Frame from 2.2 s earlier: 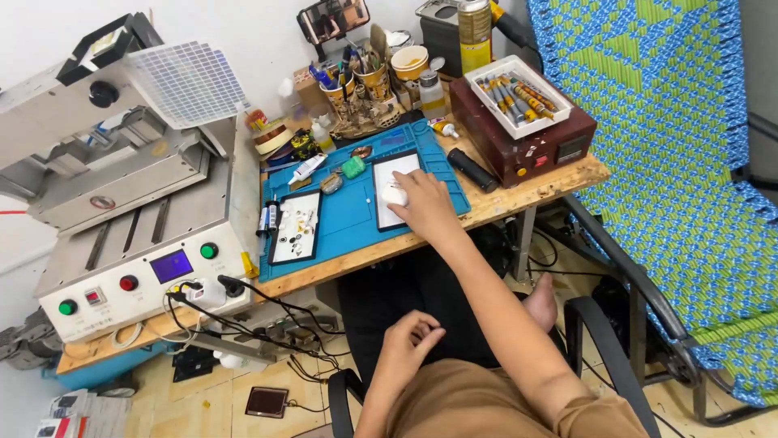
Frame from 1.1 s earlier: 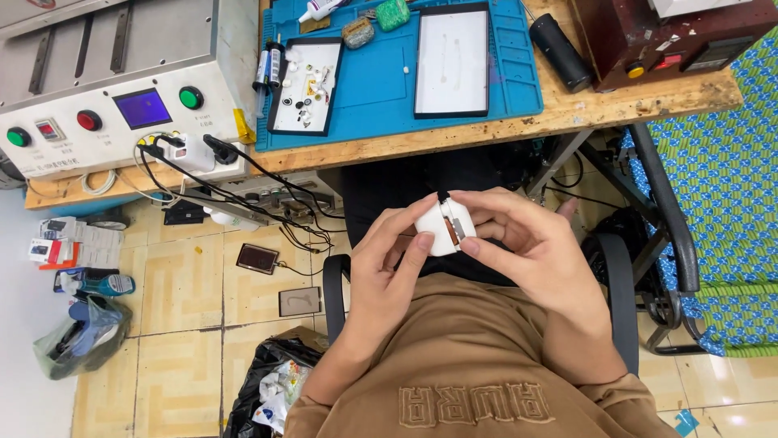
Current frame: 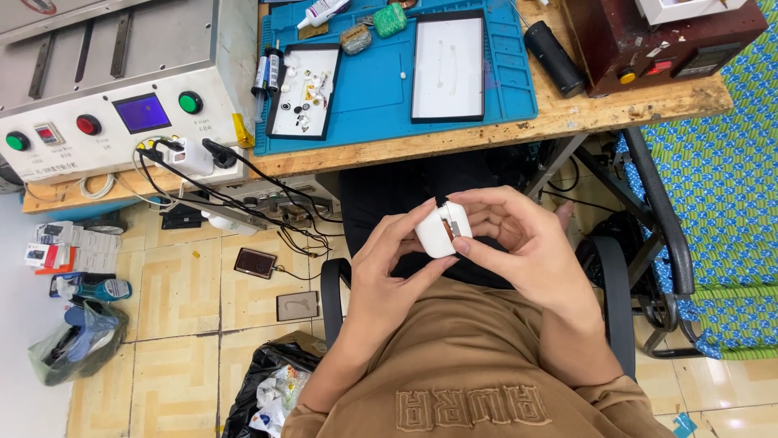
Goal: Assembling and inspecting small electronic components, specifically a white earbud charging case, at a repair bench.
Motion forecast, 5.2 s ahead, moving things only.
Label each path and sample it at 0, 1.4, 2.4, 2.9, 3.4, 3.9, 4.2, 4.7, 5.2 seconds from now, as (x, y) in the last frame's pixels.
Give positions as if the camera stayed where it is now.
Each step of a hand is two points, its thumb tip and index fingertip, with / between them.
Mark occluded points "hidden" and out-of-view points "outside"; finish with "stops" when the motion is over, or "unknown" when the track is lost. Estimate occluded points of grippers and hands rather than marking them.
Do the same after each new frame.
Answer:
white earbud case outer shell: (434, 235) (429, 240) (424, 245) (423, 245) (421, 246) (419, 249) (421, 250) (427, 242) (415, 255)
white earbud case inner assembly with lid: (456, 224) (451, 231) (443, 231) (437, 231) (435, 230) (431, 235) (434, 236) (446, 230) (438, 247)
left hand: (454, 258)/(431, 199) (452, 259)/(425, 207) (453, 254)/(410, 219) (455, 253)/(403, 215) (452, 252)/(399, 216) (449, 256)/(398, 219) (453, 257)/(400, 218) (456, 267)/(406, 208) (436, 251)/(424, 242)
right hand: (453, 247)/(452, 195) (446, 253)/(446, 204) (447, 247)/(444, 209) (460, 233)/(442, 213) (452, 235)/(438, 213) (451, 241)/(439, 220) (455, 242)/(443, 220) (451, 245)/(452, 206) (456, 245)/(445, 231)

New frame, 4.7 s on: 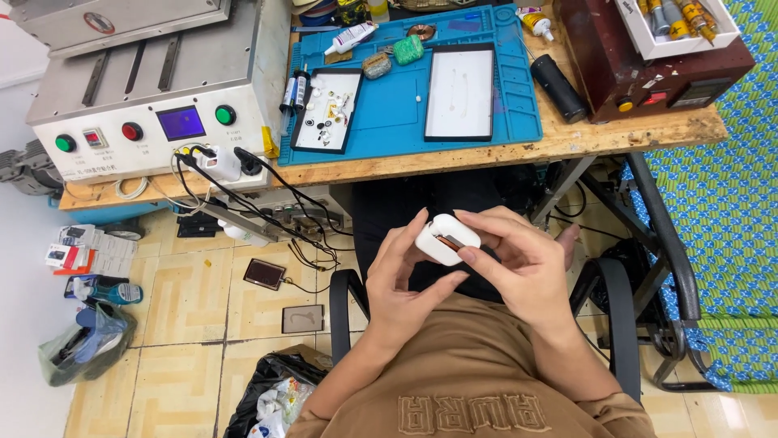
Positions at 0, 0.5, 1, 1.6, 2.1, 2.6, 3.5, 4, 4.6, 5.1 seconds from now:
white earbud case outer shell: (436, 246) (425, 257) (431, 251) (437, 267) (439, 272) (442, 275) (454, 275) (447, 275) (444, 262) (436, 246)
white earbud case inner assembly with lid: (455, 235) (447, 249) (453, 245) (462, 264) (465, 269) (466, 273) (498, 279) (515, 244) (503, 223) (491, 214)
left hand: (463, 271)/(419, 213) (445, 254)/(434, 245) (453, 271)/(439, 251) (454, 303)/(423, 250) (454, 307)/(418, 255) (452, 307)/(421, 259) (456, 310)/(429, 254) (434, 301)/(432, 252) (445, 295)/(423, 248) (449, 274)/(423, 246)
right hand: (459, 249)/(461, 212) (463, 249)/(454, 234) (449, 271)/(450, 229) (460, 296)/(464, 255) (459, 299)/(472, 264) (459, 307)/(467, 271) (490, 313)/(514, 266) (549, 262)/(520, 219) (539, 224)/(499, 203) (523, 211)/(498, 210)

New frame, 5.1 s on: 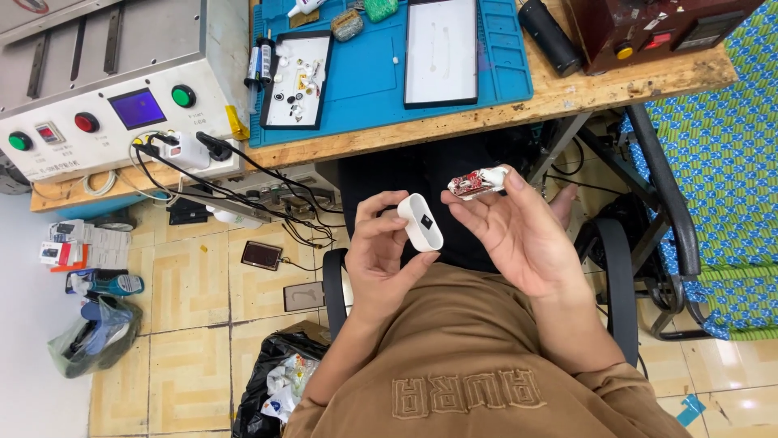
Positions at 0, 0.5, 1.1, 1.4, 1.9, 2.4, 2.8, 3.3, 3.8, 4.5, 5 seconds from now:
white earbud case outer shell: (421, 223) (427, 228) (424, 237) (424, 240) (423, 238) (423, 239) (423, 233) (422, 159) (410, 68) stops
white earbud case inner assembly with lid: (479, 183) (491, 198) (465, 227) (457, 235) (448, 238) (442, 234) (437, 221) (427, 144) (408, 52) stops
left hand: (436, 252)/(406, 225) (442, 254)/(403, 199) (440, 255)/(405, 219) (443, 253)/(406, 213) (441, 251)/(411, 219) (443, 249)/(410, 214) (444, 245)/(403, 206) (434, 185)/(397, 127) (416, 81)/(395, 40) (418, 83)/(397, 40) (422, 87)/(400, 35)
right hand: (513, 178)/(486, 177) (517, 182)/(493, 168) (471, 247)/(479, 191) (459, 249)/(463, 207) (452, 246)/(445, 214) (445, 241)/(437, 209) (447, 240)/(451, 193) (435, 151)/(424, 121) (412, 79)/(401, 35) (412, 82)/(405, 34) (414, 83)/(411, 34)

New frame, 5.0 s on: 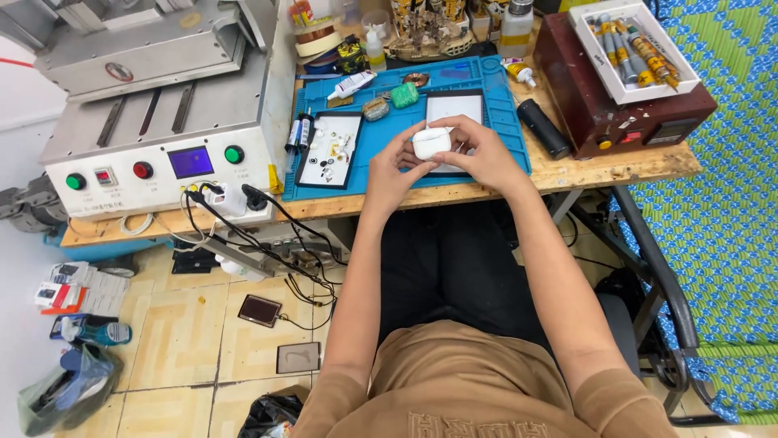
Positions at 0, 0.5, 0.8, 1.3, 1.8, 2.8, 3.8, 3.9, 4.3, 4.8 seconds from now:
left hand: (437, 163)/(421, 123) (435, 163)/(420, 128) (434, 163)/(421, 129) (433, 161)/(421, 128) (426, 151)/(416, 126) (440, 171)/(430, 131) (429, 160)/(414, 143) (431, 160)/(415, 141) (434, 162)/(419, 141) (436, 167)/(423, 149)
right hand: (430, 159)/(430, 123) (431, 159)/(431, 124) (432, 162)/(431, 127) (430, 160)/(429, 125) (433, 152)/(435, 128) (433, 160)/(433, 115) (433, 159)/(436, 114) (433, 159)/(434, 124) (432, 153)/(431, 130) (441, 134)/(440, 149)

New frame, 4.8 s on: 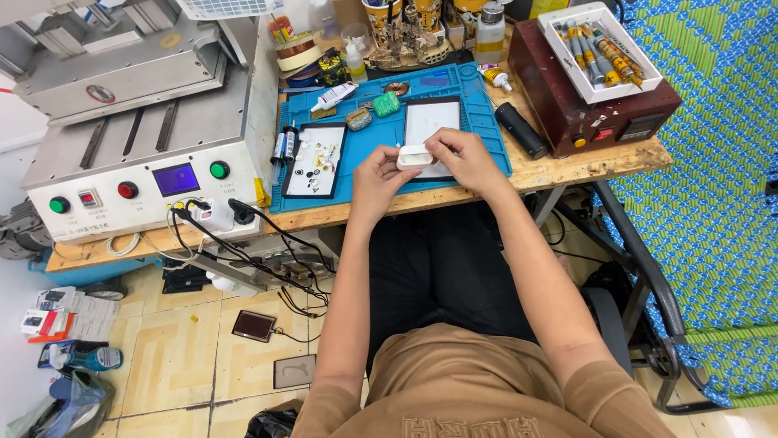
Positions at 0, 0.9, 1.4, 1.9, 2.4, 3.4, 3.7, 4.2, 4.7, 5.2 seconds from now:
right hand: (425, 140)/(425, 154) (419, 157)/(415, 143) (419, 156)/(417, 145) (418, 158)/(417, 146) (416, 159)/(416, 147) (417, 159)/(418, 147) (422, 148)/(421, 150) (421, 151)/(420, 150) (418, 164)/(419, 147) (416, 163)/(419, 148)

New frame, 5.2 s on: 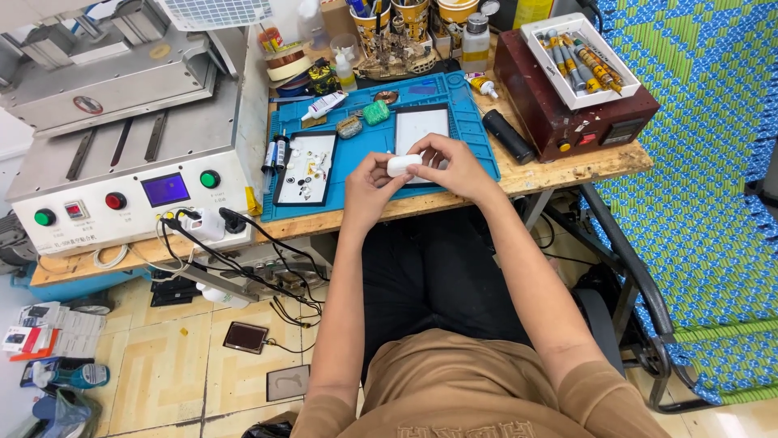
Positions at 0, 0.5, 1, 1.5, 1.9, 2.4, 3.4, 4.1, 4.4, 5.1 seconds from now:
right hand: (407, 170)/(409, 154) (408, 171)/(411, 155) (409, 169)/(410, 154) (408, 171)/(411, 144) (415, 149)/(417, 160) (408, 167)/(409, 145) (408, 171)/(412, 154) (407, 173)/(411, 155) (407, 175)/(411, 154) (412, 165)/(408, 157)

